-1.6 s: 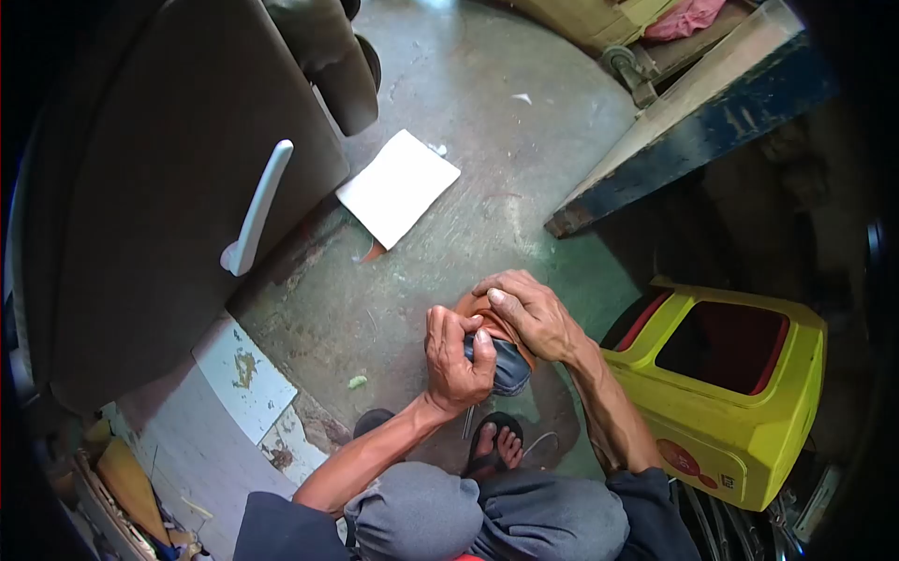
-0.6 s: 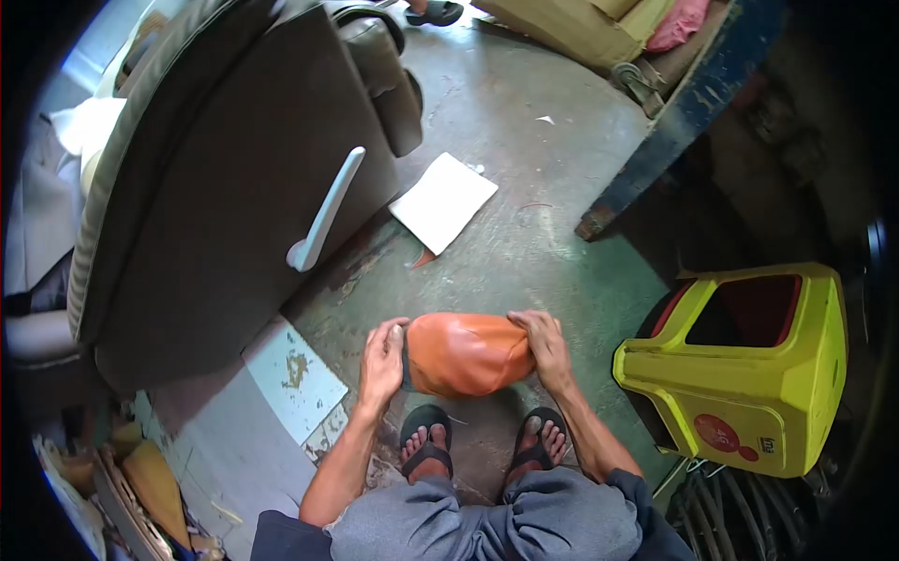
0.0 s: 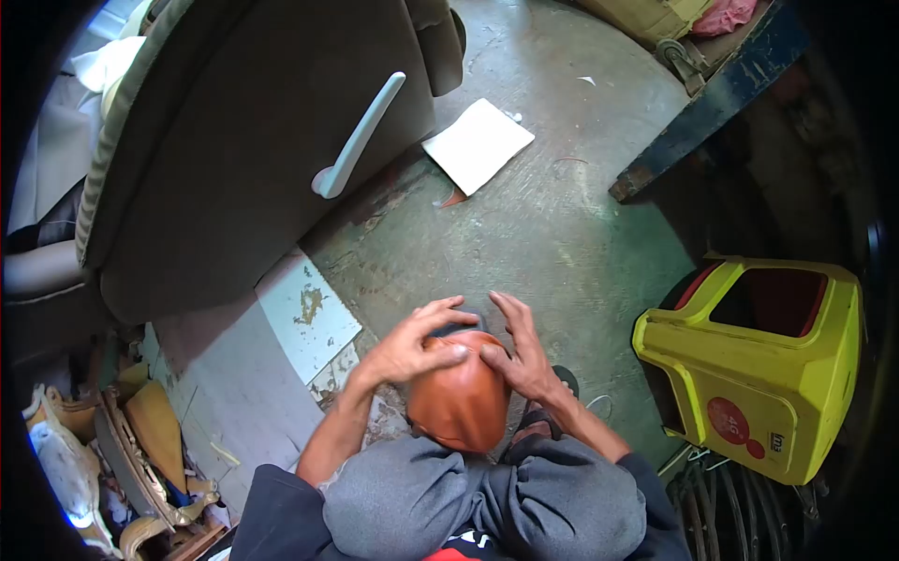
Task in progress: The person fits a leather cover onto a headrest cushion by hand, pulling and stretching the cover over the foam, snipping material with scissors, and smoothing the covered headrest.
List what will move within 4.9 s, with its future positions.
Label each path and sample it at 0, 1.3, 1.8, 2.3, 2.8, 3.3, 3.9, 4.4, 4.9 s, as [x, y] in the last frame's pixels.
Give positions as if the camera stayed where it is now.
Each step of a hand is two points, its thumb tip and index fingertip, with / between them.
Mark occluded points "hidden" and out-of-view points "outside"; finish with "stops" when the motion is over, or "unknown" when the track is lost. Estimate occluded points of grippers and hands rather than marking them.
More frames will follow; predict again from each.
headrest with orange-brown leather cover: [459, 388] [443, 390] [455, 372] [449, 377] [459, 374] [523, 334] [528, 317] [541, 275] [447, 322]
left hand: [463, 358]/[470, 319] [442, 330]/[434, 335] [440, 292]/[442, 306] [372, 328]/[391, 329] [363, 328]/[383, 341] [485, 284]/[505, 287] [533, 288]/[527, 253] [545, 248]/[536, 250] [376, 279]/[384, 280]
right hand: [483, 347]/[492, 305] [458, 341]/[454, 327] [489, 301]/[480, 294] [524, 333]/[501, 334] [532, 321]/[514, 315] [552, 293]/[550, 283] [550, 284]/[558, 263] [560, 248]/[558, 248] [523, 307]/[511, 307]

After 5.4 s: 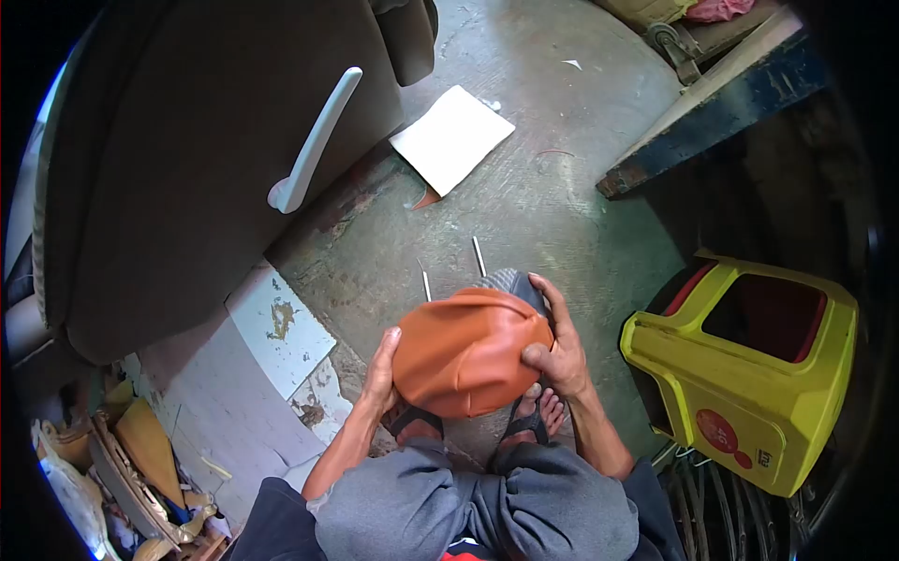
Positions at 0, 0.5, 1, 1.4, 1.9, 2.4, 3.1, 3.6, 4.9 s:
headrest with orange-brown leather cover: [471, 349] [447, 359] [443, 361] [432, 355] [428, 359] [433, 354] [440, 368] [446, 379] [455, 402]
left hand: [393, 329]/[415, 323] [459, 354]/[444, 266] [451, 321]/[453, 317] [431, 301]/[442, 317] [410, 355]/[412, 332] [410, 337]/[414, 313] [456, 400]/[458, 331] [455, 360]/[449, 350] [469, 413]/[464, 394]
right hand: [522, 353]/[530, 281] [457, 352]/[485, 272] [457, 327]/[462, 317] [449, 305]/[460, 321] [453, 317]/[463, 311] [469, 369]/[481, 326] [461, 382]/[476, 342] [468, 381]/[480, 349] [486, 405]/[488, 405]

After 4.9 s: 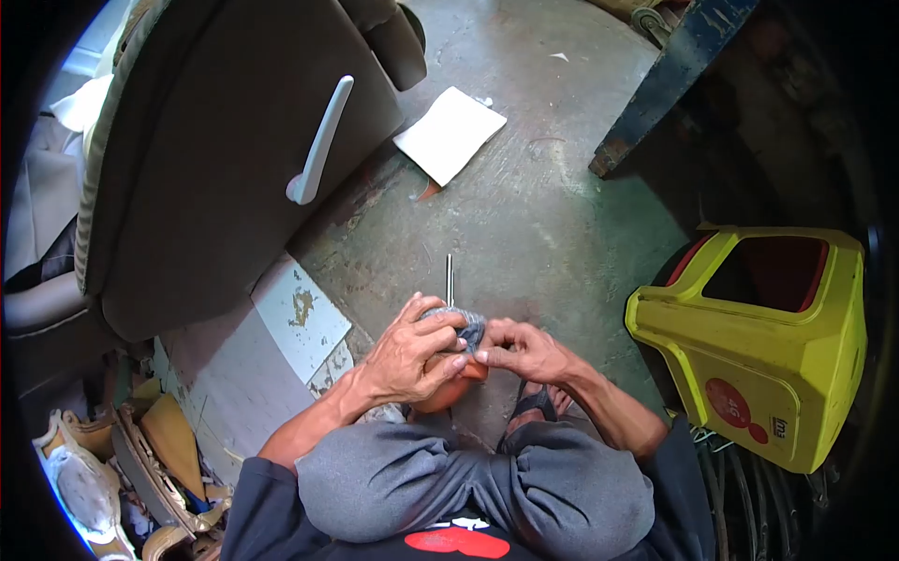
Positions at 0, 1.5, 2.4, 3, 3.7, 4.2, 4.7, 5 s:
headrest with orange-brown leather cover: [447, 362] [455, 334] [446, 375] [445, 356] [398, 349] [398, 328] [454, 308] [466, 315]
left hand: [459, 370]/[455, 352] [421, 304]/[423, 291] [457, 371]/[451, 359] [473, 342]/[464, 330] [404, 361]/[402, 299] [391, 320]/[397, 280] [458, 302]/[444, 278] [462, 309]/[459, 303]
right hand: [476, 364]/[483, 369] [499, 296]/[498, 285] [479, 378]/[493, 342] [485, 370]/[501, 312] [401, 311]/[428, 306] [441, 341]/[449, 285] [470, 348]/[486, 352] [518, 326]/[543, 300]

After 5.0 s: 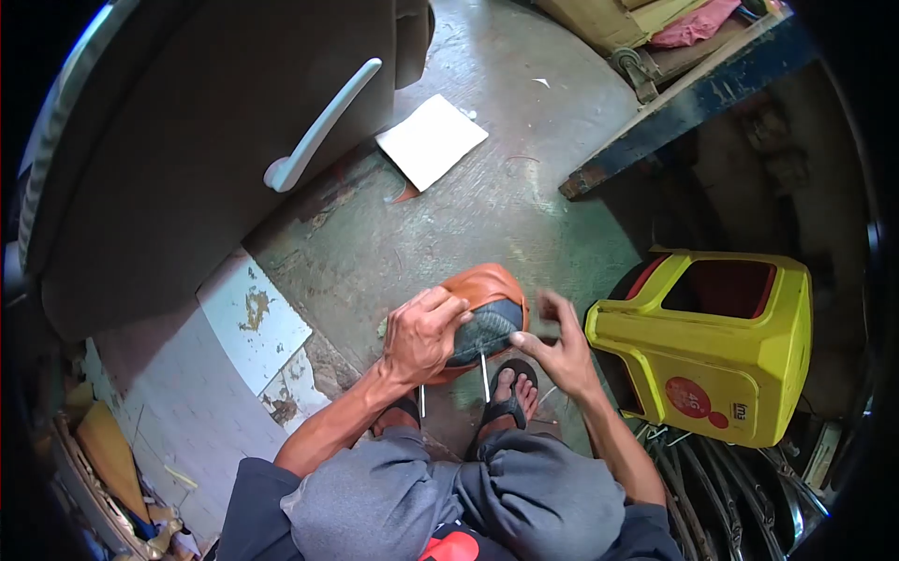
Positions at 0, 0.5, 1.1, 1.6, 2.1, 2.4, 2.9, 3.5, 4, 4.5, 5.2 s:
headrest with orange-brown leather cover: [464, 321] [447, 321] [456, 315] [443, 329] [460, 325] [462, 332] [436, 316] [440, 295] [445, 312] [422, 361] [414, 399]
left hand: [465, 315]/[462, 310] [450, 303]/[448, 304] [483, 318]/[480, 271] [463, 368]/[449, 296] [408, 286]/[416, 266] [386, 286]/[408, 286] [429, 253]/[405, 239] [407, 234]/[407, 258] [413, 259]/[424, 269] [396, 315]/[407, 305] [388, 337]/[398, 344]
right hand: [515, 333]/[530, 308] [470, 326]/[486, 282] [499, 300]/[503, 290] [491, 354]/[482, 304] [513, 270]/[481, 270] [516, 307]/[512, 285] [459, 290]/[484, 255] [456, 233]/[452, 244] [492, 260]/[466, 251] [429, 324]/[418, 307] [415, 337]/[425, 361]

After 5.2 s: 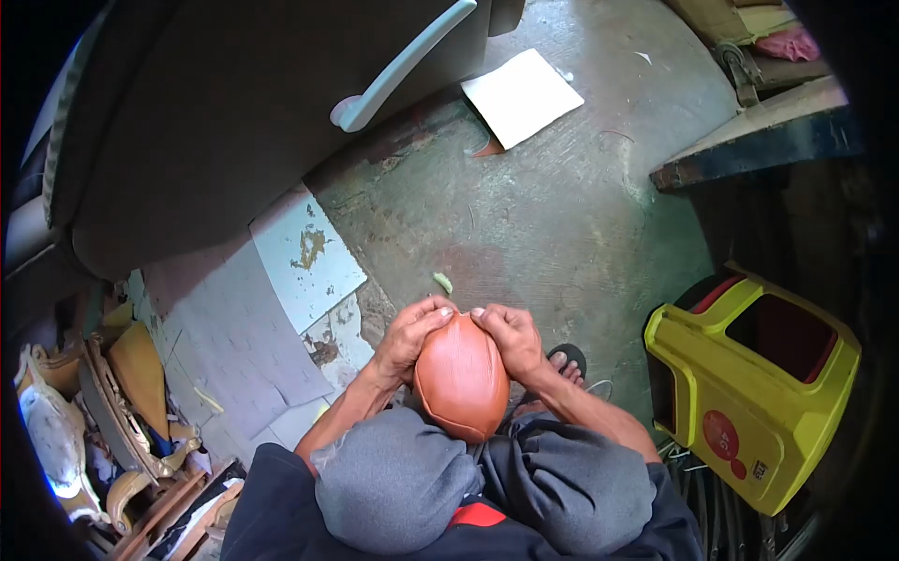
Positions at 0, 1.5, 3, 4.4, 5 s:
headrest with orange-brown leather cover: [461, 376] [446, 363] [444, 301] [518, 324] [512, 311]
left hand: [447, 306]/[456, 315] [430, 299]/[423, 308] [374, 272]/[390, 265] [522, 269]/[515, 272] [515, 244]/[513, 263]
right hand: [476, 310]/[481, 336] [449, 300]/[441, 288] [535, 257]/[507, 252] [531, 281]/[528, 276] [514, 296]/[529, 243]

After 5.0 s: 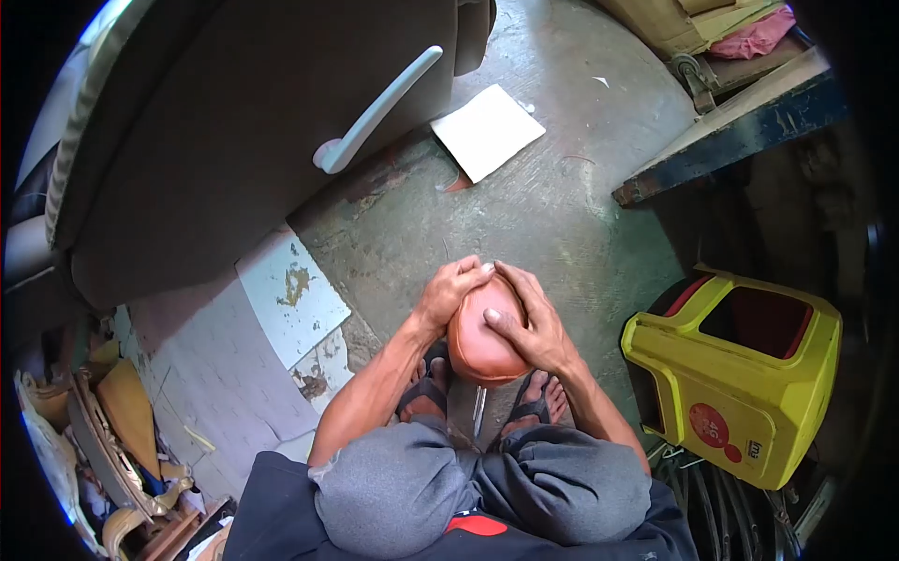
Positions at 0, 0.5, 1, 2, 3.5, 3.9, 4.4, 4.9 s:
headrest with orange-brown leather cover: [489, 330] [495, 289] [493, 343] [508, 300] [504, 345] [500, 346] [495, 344] [488, 332]
left hand: [487, 269]/[486, 287] [464, 203]/[488, 205] [496, 283]/[501, 269] [488, 253]/[508, 255] [513, 293]/[509, 305] [505, 296]/[510, 299] [481, 284]/[501, 296] [454, 281]/[480, 279]
right hand: [489, 314]/[499, 266] [500, 301]/[529, 242] [528, 307]/[541, 275] [555, 259]/[521, 236] [524, 294]/[513, 288] [525, 297]/[511, 292] [537, 293]/[504, 290] [528, 262]/[510, 263]

